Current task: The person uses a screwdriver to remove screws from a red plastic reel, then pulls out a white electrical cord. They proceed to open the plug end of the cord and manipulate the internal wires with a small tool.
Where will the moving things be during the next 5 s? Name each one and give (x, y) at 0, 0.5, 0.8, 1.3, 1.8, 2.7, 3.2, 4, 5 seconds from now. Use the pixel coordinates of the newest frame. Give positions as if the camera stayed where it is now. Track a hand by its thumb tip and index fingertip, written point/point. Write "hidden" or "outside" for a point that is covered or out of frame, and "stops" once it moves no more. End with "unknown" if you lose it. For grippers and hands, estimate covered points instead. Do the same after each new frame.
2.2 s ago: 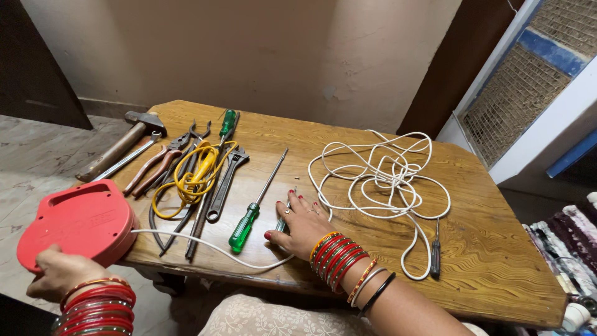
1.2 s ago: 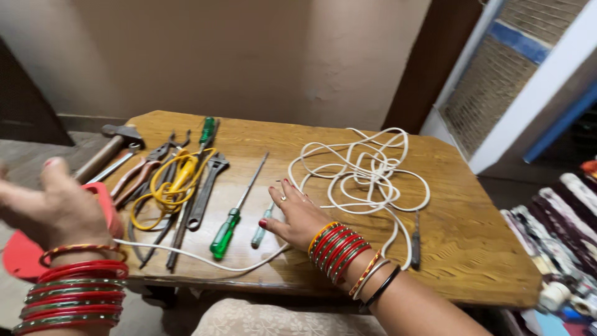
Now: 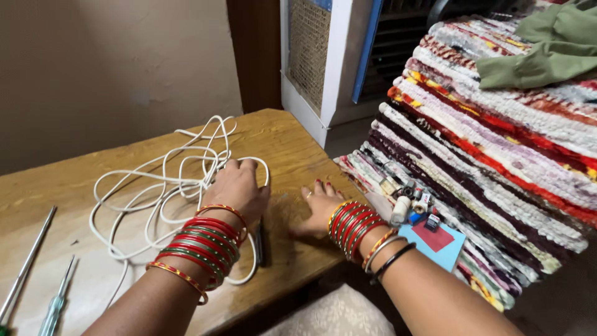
white electrical cord with plug: (182, 187) (210, 177) (212, 176) (208, 200) (191, 218) (192, 220) (202, 193) (218, 191) (221, 210)
left hand: (266, 188)/(252, 169) (207, 151)/(186, 144) (204, 117)/(184, 134) (218, 156)/(211, 156) (208, 125)/(205, 152) (216, 183)/(206, 178) (219, 162)/(206, 155) (228, 137)/(222, 136) (214, 153)/(207, 149)
right hand: (294, 233)/(307, 186) (298, 250)/(307, 189) (299, 250)/(308, 186) (302, 246)/(308, 185) (298, 244)/(305, 182) (297, 247)/(305, 184) (299, 248)/(306, 182) (294, 251)/(303, 187) (300, 243)/(307, 191)

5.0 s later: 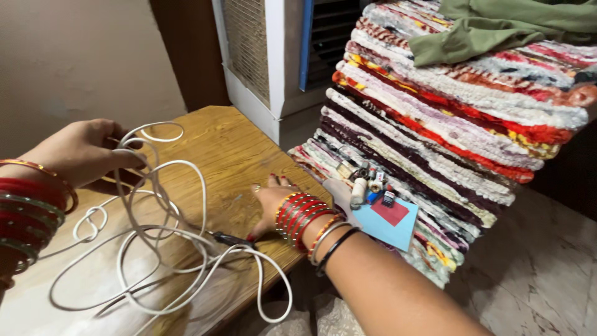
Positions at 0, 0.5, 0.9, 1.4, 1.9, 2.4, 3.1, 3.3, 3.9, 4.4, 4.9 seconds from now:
white electrical cord with plug: (157, 219) (146, 233) (128, 237) (123, 238) (148, 235) (160, 195) (120, 179) (151, 191) (171, 198) (288, 216) (294, 194)
small black-handled screwdriver: (224, 239) (215, 233) (234, 199) (232, 202) (229, 207) stops
left hand: (140, 158)/(134, 155) (120, 143)/(121, 144) (89, 136)/(95, 139) (77, 127)/(87, 125) (7, 164)/(18, 171) outside outside outside (69, 147)/(74, 150) (104, 181)/(90, 177) (110, 188)/(111, 176)
right hand: (252, 241)/(256, 186) (227, 246)/(231, 222) (238, 215)/(246, 207) (162, 209)/(160, 207) (167, 146)/(172, 155) (174, 134)/(185, 142) (319, 56)/(307, 69) (309, 67)/(287, 75) (285, 93)/(275, 95) (313, 69)/(303, 72) (325, 22)/(319, 27)

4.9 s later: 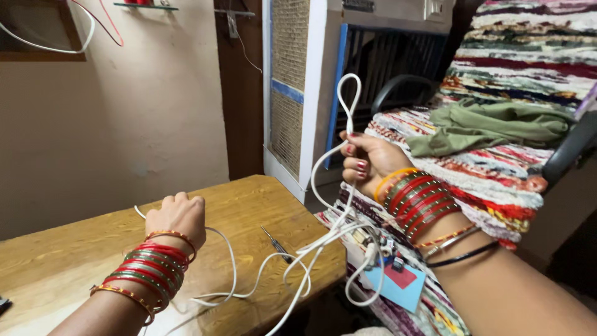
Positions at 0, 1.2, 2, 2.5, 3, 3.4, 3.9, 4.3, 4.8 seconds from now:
white electrical cord with plug: (322, 241) (303, 214) (289, 219) (278, 237) (263, 226) (264, 204) (292, 215) (271, 196) (261, 175)
left hand: (192, 225)/(192, 217) (281, 211)/(275, 231) (247, 163)/(250, 181) (262, 179)/(257, 188) (257, 154)/(261, 168) (229, 154)/(226, 166) (276, 210)/(267, 202) (207, 172)/(205, 171) (226, 183)/(222, 155)
right hand: (350, 135)/(346, 137) (364, 127)/(359, 125) (402, 169)/(398, 169) (371, 180)/(361, 175) (319, 206)/(318, 182) (306, 204)/(297, 203) (296, 205)/(295, 211) (326, 197)/(324, 208) (329, 167)/(327, 177)

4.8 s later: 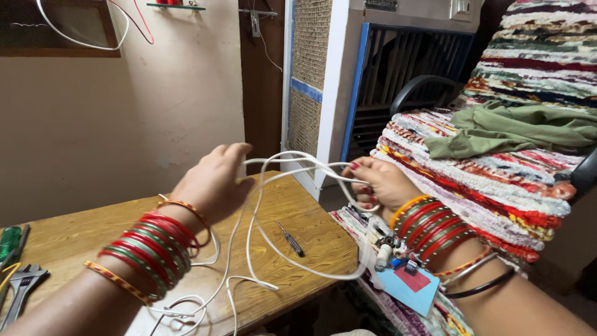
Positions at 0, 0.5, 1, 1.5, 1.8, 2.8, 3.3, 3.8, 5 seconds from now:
white electrical cord with plug: (285, 173) (234, 246) (179, 253) (202, 253) (238, 248) (284, 243) (256, 216) (252, 238) (228, 264)
left hand: (252, 179)/(249, 151) (230, 158)/(228, 161) (78, 103)/(87, 112) (126, 97)/(132, 103) (214, 107)/(219, 117) (211, 199)/(206, 212) (263, 227)/(255, 232) (248, 274)/(238, 278) (211, 203)/(221, 201)
right hand: (352, 167)/(349, 177) (357, 172)/(351, 180) (377, 184)/(365, 189) (355, 223)/(354, 219) (293, 180)/(281, 186) (278, 209)/(273, 218) (256, 231)/(253, 237) (301, 201)/(277, 212) (253, 241)/(245, 250)

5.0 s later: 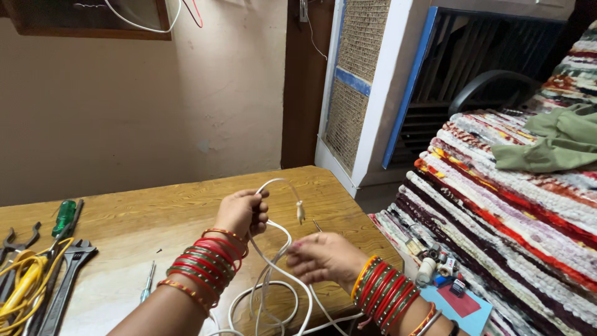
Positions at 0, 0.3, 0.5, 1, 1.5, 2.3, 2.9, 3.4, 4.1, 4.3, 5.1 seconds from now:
white electrical cord with plug: (271, 261) (268, 264) (266, 263) (297, 278) (310, 291) (315, 307) (319, 314) (338, 305) (356, 274) (362, 270) (368, 268)
left hand: (257, 196)/(266, 195) (259, 201)/(276, 199) (256, 222)/(271, 225) (275, 263)/(276, 262) (336, 225)/(333, 216) (327, 242)/(321, 244) (333, 234)/(338, 228) (341, 228)/(332, 232) (345, 204)/(342, 219) (342, 202)/(340, 225) (345, 214)/(344, 217)
right hand: (301, 243)/(290, 250) (351, 202)/(324, 213) (365, 194)/(351, 191) (378, 210)/(365, 202) (365, 248)/(349, 234) (349, 256)/(333, 251) (366, 233)/(348, 243) (354, 221)/(347, 237) (354, 195)/(345, 210) (355, 196)/(345, 212) (365, 217)/(355, 217)

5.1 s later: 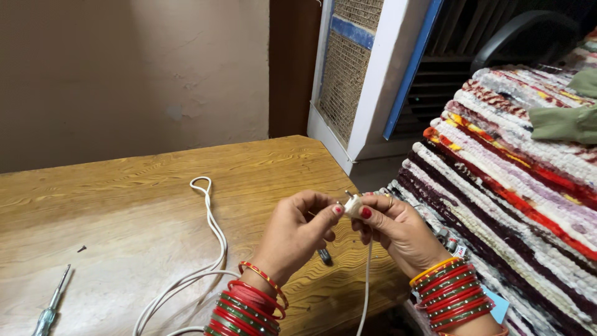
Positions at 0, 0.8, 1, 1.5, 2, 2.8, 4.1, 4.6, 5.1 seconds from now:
white electrical cord with plug: (368, 280) (373, 284) (367, 285) (379, 287) (383, 290) (384, 299) (374, 314) (366, 319) (372, 315)
left hand: (339, 209)/(338, 211) (326, 203)/(330, 209) (318, 200)/(323, 205) (310, 190)/(323, 204) (328, 211)/(331, 210) (334, 219)/(328, 225) (321, 214)/(317, 222) (315, 212)/(312, 216) (322, 219)/(310, 229)
right hand: (366, 211)/(353, 210) (362, 214)/(344, 215) (365, 209)/(348, 223) (353, 222)/(343, 221) (353, 217)/(340, 219) (346, 215)/(337, 225) (327, 230)/(317, 225) (320, 230)/(315, 226) (321, 238)/(314, 233)

